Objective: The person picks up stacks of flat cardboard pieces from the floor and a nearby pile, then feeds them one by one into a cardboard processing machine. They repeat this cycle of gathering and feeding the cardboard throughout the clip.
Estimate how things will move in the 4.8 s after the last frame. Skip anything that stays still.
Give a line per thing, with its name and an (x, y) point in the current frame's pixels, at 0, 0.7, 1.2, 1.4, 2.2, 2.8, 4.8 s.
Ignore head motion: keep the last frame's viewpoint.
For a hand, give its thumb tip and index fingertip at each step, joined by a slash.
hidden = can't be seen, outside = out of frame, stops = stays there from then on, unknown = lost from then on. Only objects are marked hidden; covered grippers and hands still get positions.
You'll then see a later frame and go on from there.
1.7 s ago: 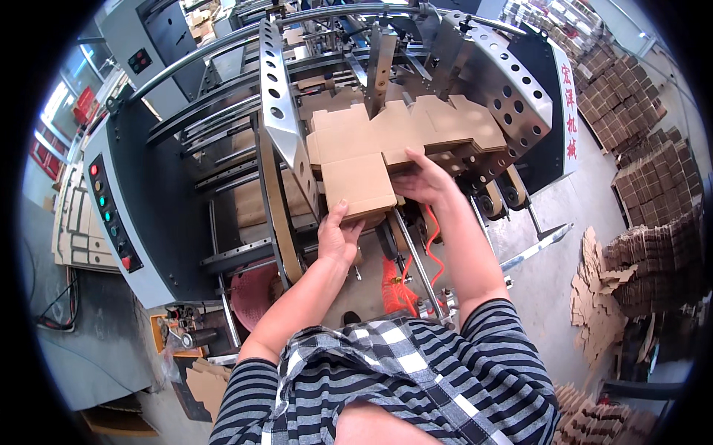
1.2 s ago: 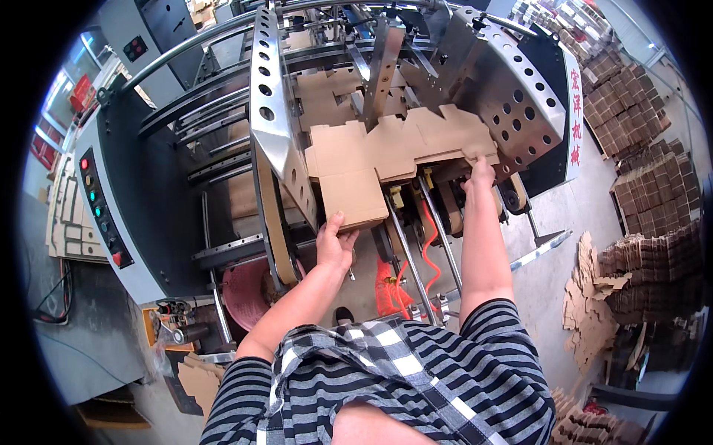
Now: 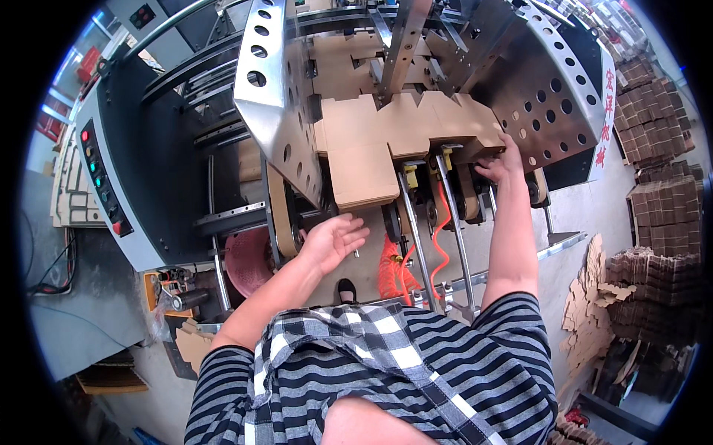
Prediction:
left hand: (346, 221)/(355, 216) (360, 240)/(368, 227) (371, 228)/(376, 204) (366, 235)/(369, 216) (337, 276)/(341, 260) (357, 241)/(357, 217) (248, 420)/(247, 419)
right hand: (498, 131)/(485, 142) (426, 193)/(425, 190) (423, 193)/(421, 191) (429, 184)/(425, 183) (467, 163)/(470, 165) (466, 171)/(467, 171) unknown

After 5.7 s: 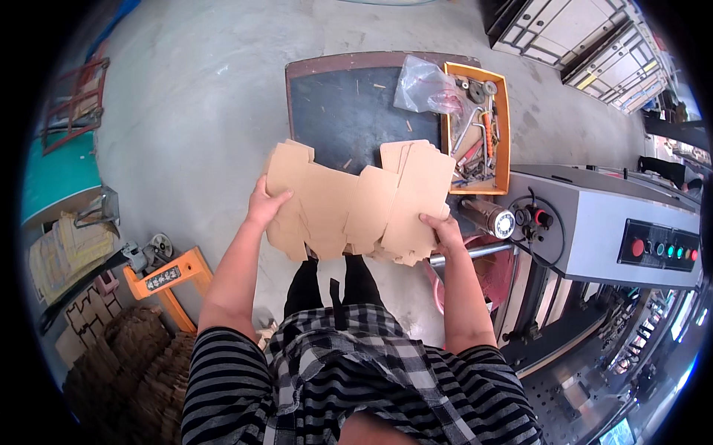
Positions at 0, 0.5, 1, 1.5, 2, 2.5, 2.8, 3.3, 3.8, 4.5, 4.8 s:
stack of brown die-cut cardboard blanks: (356, 205) (349, 209) (347, 228) (346, 223) (361, 208) (364, 217) (357, 217) (361, 207) (350, 213) (365, 266) (486, 397)
left hand: (291, 192)/(274, 174) (279, 189)/(270, 173) (248, 223)/(234, 185) (258, 226)/(247, 182) (263, 221)/(254, 167) (349, 211)/(353, 180) (342, 213)/(345, 198) (355, 223)/(348, 185) (344, 215)/(345, 194) (329, 344)/(336, 342) (370, 399)/(395, 414)
right hand: (422, 216)/(427, 208) (420, 232)/(431, 210) (441, 266)/(454, 239) (437, 251)/(456, 221) (435, 242)/(451, 211) (436, 238)/(453, 207) (436, 242)/(443, 225) (426, 243)/(440, 220) (351, 249)/(350, 209) (374, 273)/(394, 256) (446, 401)/(468, 390)

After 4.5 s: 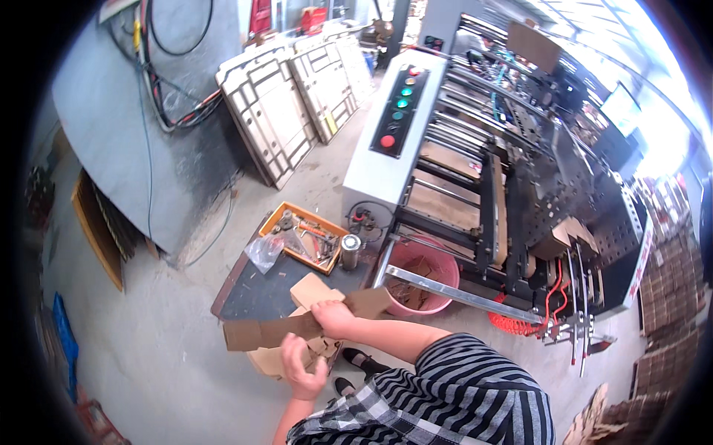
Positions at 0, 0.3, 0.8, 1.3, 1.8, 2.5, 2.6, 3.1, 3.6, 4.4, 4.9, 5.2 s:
stack of brown die-cut cardboard blanks: (305, 324) (405, 277) (603, 256) (586, 212) (566, 222) (570, 224) (570, 224) (570, 224) (570, 224) (570, 224) (570, 224) hidden
left hand: (321, 360)/(302, 342) (378, 361)/(376, 342) (447, 315)/(443, 290) (473, 303)/(467, 277) (473, 299)/(467, 273) (475, 295)/(474, 275) (476, 295)/(477, 275) (465, 298)/(462, 281) (465, 306)/(463, 290) (466, 315)/(461, 302) (391, 338)/(381, 328) (285, 385)/(275, 387)
right hand: (323, 328)/(318, 311) (425, 313)/(434, 295) (610, 266)/(607, 263) (592, 215)/(589, 216) (567, 221)/(565, 224) (550, 255)/(548, 257) (546, 252)/(546, 256) (577, 251)/(575, 254) (580, 260)/(580, 263) (580, 232)/(581, 233) (427, 303)/(414, 295) (358, 295)/(362, 291)

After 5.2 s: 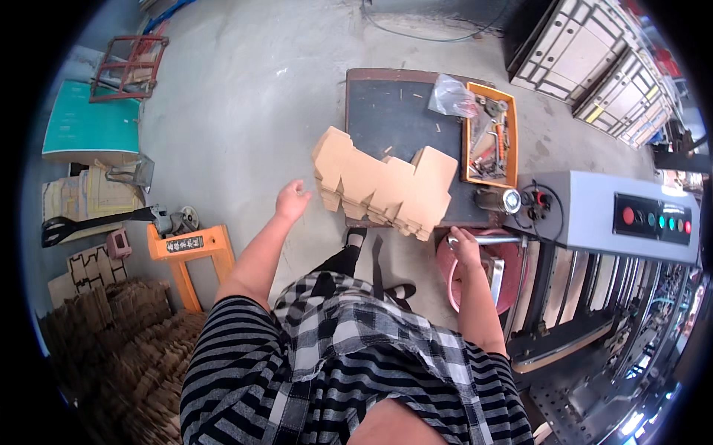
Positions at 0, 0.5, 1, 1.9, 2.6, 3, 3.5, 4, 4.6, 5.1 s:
stack of brown die-cut cardboard blanks: (382, 185) (377, 188) (378, 190) (383, 187) (398, 179) (398, 180) (404, 189) (403, 184) (405, 179) (401, 178)
left hand: (310, 193)/(301, 183) (324, 160)/(312, 159) (320, 163)/(313, 157) (317, 180)/(319, 148) (331, 164)/(337, 132) (340, 168)/(337, 133) (379, 184)/(399, 149) (394, 180)/(400, 166) (398, 173)/(403, 165) (394, 181)/(400, 170)
right hand: (452, 228)/(456, 228) (444, 199)/(443, 209) (435, 211)/(436, 208) (447, 227)/(451, 209) (455, 223)/(475, 200) (460, 221)/(464, 208) (459, 223)/(465, 207) (453, 219)/(463, 202) (466, 226)/(471, 208) (409, 185)/(414, 174)

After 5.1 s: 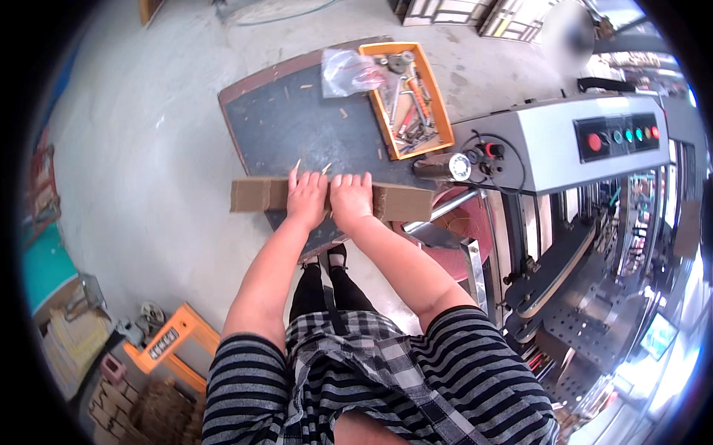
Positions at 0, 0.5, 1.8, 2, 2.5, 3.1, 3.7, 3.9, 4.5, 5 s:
stack of brown die-cut cardboard blanks: (331, 197) (401, 235) (588, 381) (581, 366) stops
left hand: (324, 198)/(326, 183) (429, 379)/(486, 347) (534, 386)/(538, 364) (528, 380)/(535, 361) (522, 376)/(528, 358) (518, 373)/(523, 357) (517, 372)/(523, 357) (516, 372)/(524, 359) (517, 374)/(523, 359) (511, 370)/(518, 356)
right hand: (342, 198)/(343, 183) (388, 267)/(402, 232) (575, 373)/(572, 367) (571, 356)/(567, 352) (573, 359)/(551, 353) (559, 374)/(555, 375) (558, 382)/(557, 383) (553, 374)/(552, 372) (555, 362)/(550, 361) (545, 371)/(544, 369)

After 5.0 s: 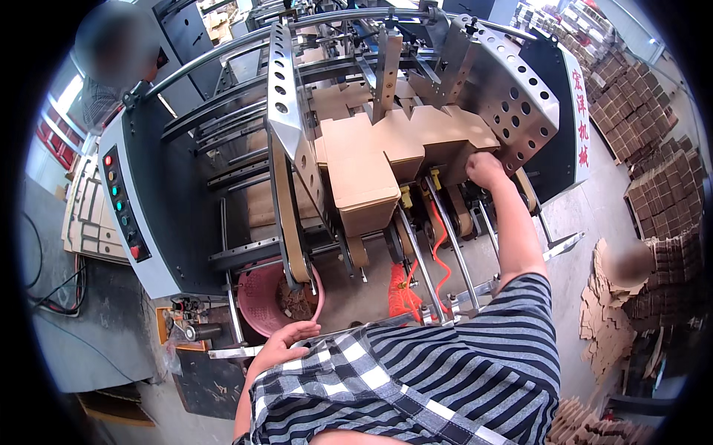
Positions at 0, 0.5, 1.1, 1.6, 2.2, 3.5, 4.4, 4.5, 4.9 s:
left hand: (310, 353)/(315, 324) (315, 346)/(321, 320) (320, 342)/(328, 318) (314, 349)/(321, 325) (312, 353)/(318, 327) (361, 375)/(380, 360) (514, 424)/(516, 418) (519, 410)/(520, 404) (517, 339)/(512, 331)
right hand: (473, 172)/(473, 171) (477, 170)/(480, 167) (479, 165)/(481, 164) (449, 152)/(453, 154) (422, 173)/(425, 173) (484, 396)/(492, 393) (467, 439)/(466, 439) (490, 427)/(490, 425) (540, 398)/(540, 393)

